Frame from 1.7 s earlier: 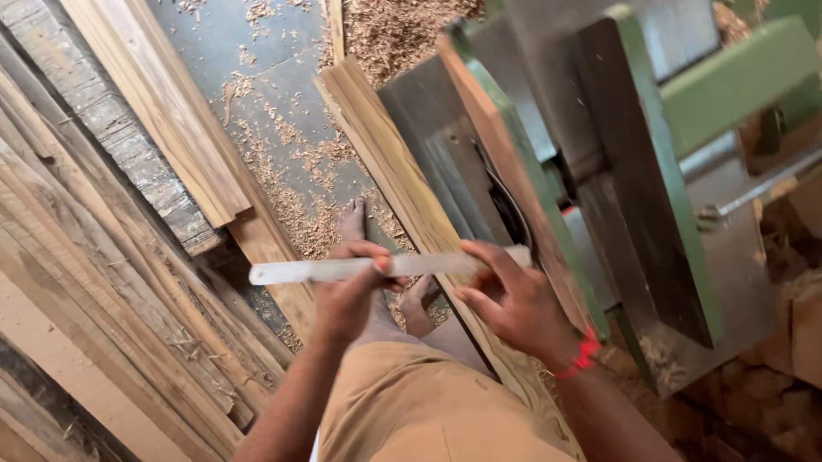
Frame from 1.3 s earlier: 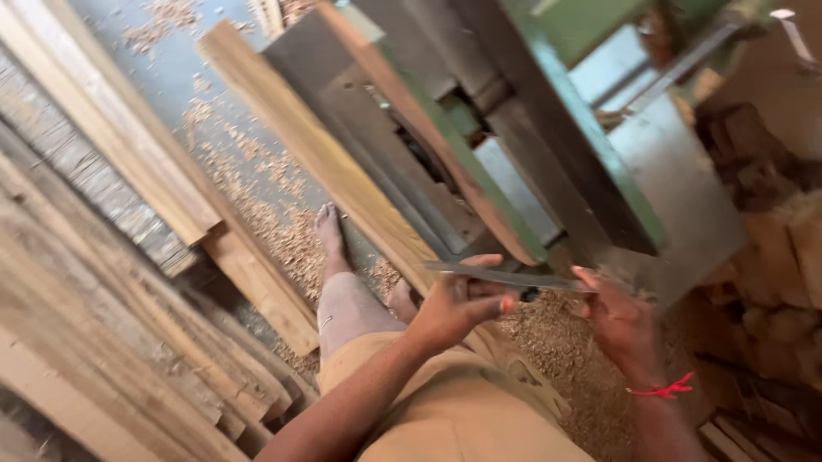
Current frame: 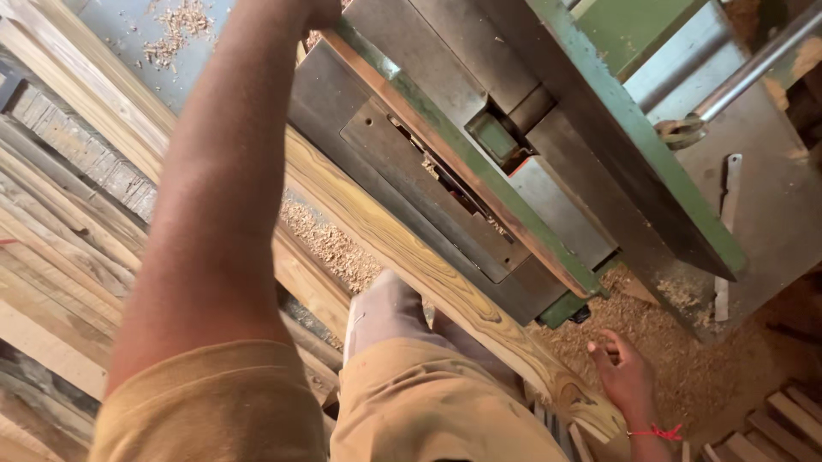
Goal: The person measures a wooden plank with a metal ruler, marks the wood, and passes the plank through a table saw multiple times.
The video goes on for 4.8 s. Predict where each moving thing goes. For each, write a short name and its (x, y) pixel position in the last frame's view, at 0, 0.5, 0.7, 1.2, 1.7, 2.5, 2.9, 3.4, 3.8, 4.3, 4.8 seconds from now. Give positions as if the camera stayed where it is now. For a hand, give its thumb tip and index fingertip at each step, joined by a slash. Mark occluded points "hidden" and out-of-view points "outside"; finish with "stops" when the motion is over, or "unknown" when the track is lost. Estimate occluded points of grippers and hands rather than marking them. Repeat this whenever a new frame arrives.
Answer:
wooden plank with dark grain: (417, 263) (417, 263) (421, 284) (461, 301) (564, 345) (565, 296) (549, 279) (550, 280) (547, 276) (573, 302) (607, 335)
right hand: (589, 346)/(603, 333) (562, 352)/(570, 339) (535, 374)/(558, 340) (566, 418)/(570, 363) (660, 456)/(641, 432) (647, 355)/(641, 349) (644, 352)/(635, 342) (641, 349)/(635, 339) (638, 345)/(634, 334) (661, 400)/(665, 374) (705, 411)/(720, 394)

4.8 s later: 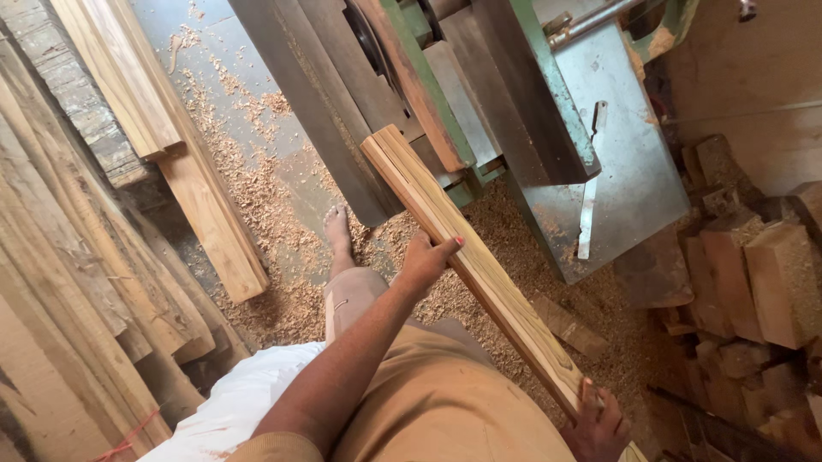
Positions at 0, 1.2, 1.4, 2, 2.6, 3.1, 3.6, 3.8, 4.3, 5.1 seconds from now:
wooden plank with dark grain: (501, 295) (478, 290) (471, 284) (477, 258) (460, 231) (461, 231) (469, 241) (478, 254) (631, 309) (424, 173)
left hand: (459, 239)/(452, 238) (360, 189)/(355, 182) (380, 197)/(372, 188) (416, 162)/(387, 143) (399, 150)/(371, 130) (398, 149)/(369, 130) (403, 150)/(374, 131) (416, 163)/(390, 142) (662, 339)/(710, 319) (430, 177)/(439, 169)
right hand: (576, 407)/(591, 382) (545, 418)/(554, 376) (528, 424)/(530, 382) (537, 337)/(531, 340) (533, 331)/(528, 333) (535, 328)/(530, 327) (536, 324)/(531, 324) (541, 335)/(535, 330) (597, 379)/(603, 362) (536, 373)/(562, 315)

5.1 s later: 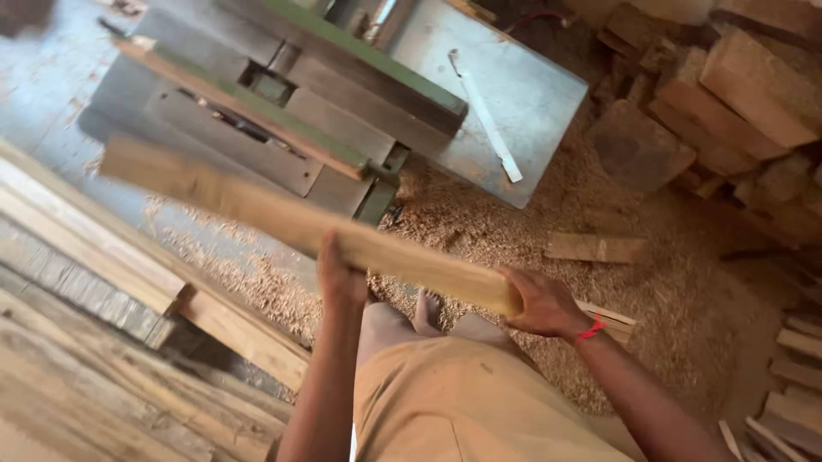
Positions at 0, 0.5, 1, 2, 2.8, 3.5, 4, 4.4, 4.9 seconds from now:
wooden plank with dark grain: (321, 234) (340, 304) (333, 309) (443, 268) (422, 238) (416, 237) (412, 233) (405, 225) (448, 232)
left hand: (325, 235)/(333, 222) (286, 303)/(299, 289) (256, 313)/(268, 291) (331, 223)/(308, 215) (315, 199)/(289, 199) (312, 200)/(286, 201) (301, 195)/(275, 196) (289, 185)/(263, 187) (417, 226)/(403, 223)
right hand: (508, 320)/(500, 262) (590, 259)/(560, 272) (565, 337)/(558, 309) (546, 300)/(556, 308) (528, 280)/(550, 294) (525, 278)/(533, 282) (521, 271)/(533, 275) (514, 263)/(526, 267) (584, 282)/(600, 283)

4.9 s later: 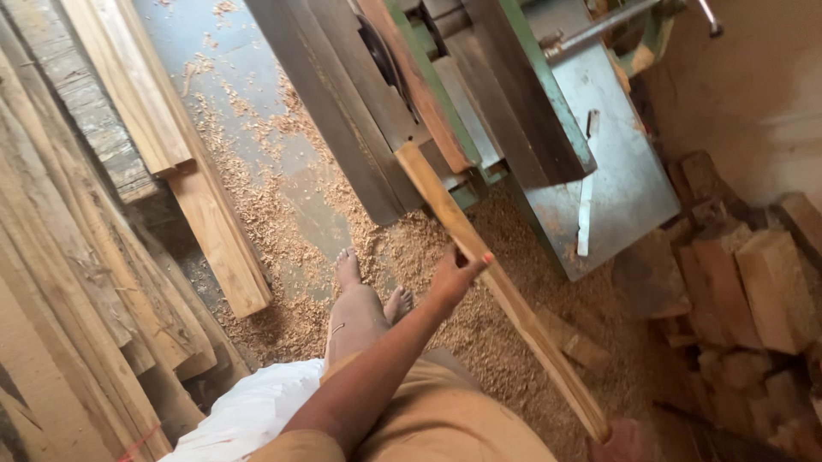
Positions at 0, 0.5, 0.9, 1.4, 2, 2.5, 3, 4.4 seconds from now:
wooden plank with dark grain: (501, 285) (506, 304) (499, 295) (484, 268) (476, 259) (476, 259) (473, 257) (500, 310)
left hand: (486, 262)/(469, 250) (493, 297)/(495, 273) (460, 257)/(452, 266) (428, 180)/(403, 162) (422, 173)/(398, 155) (420, 170)/(397, 152) (418, 167)/(396, 149) (462, 258)/(453, 257)
right hand: (593, 410)/(608, 421) outside/(626, 432) (566, 425)/(572, 415) (548, 346)/(541, 352) (544, 341)/(543, 363) (543, 340)/(538, 355) (539, 342)/(540, 366) outside/(585, 427)

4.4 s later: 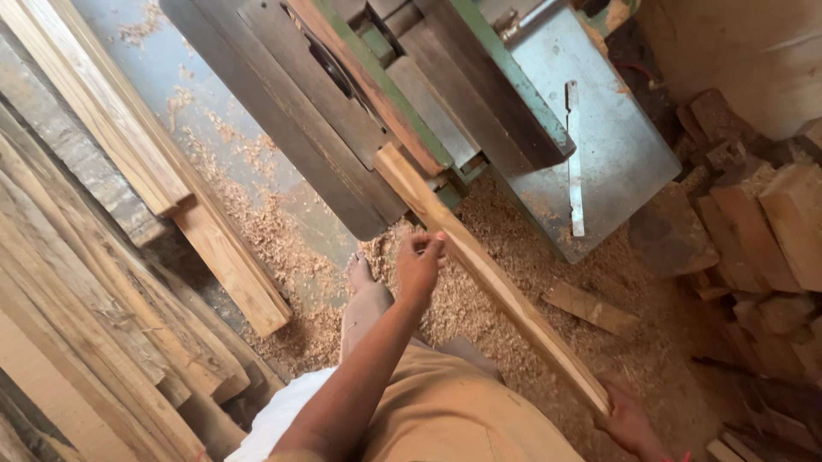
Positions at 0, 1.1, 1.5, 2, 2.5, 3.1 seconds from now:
wooden plank with dark grain: (491, 280) (464, 226) (462, 225) (461, 221) (474, 241) (517, 304)
left hand: (439, 238)/(432, 238) (379, 141)/(352, 132) (379, 141)/(351, 130) (377, 139)/(348, 128) (392, 148)/(361, 138) (493, 283)/(488, 265)
right hand: (588, 419)/(594, 375) (539, 285)/(537, 292) (536, 285)/(534, 290) (537, 285)/(534, 290) (543, 297)/(541, 300) (615, 418)/(633, 385)

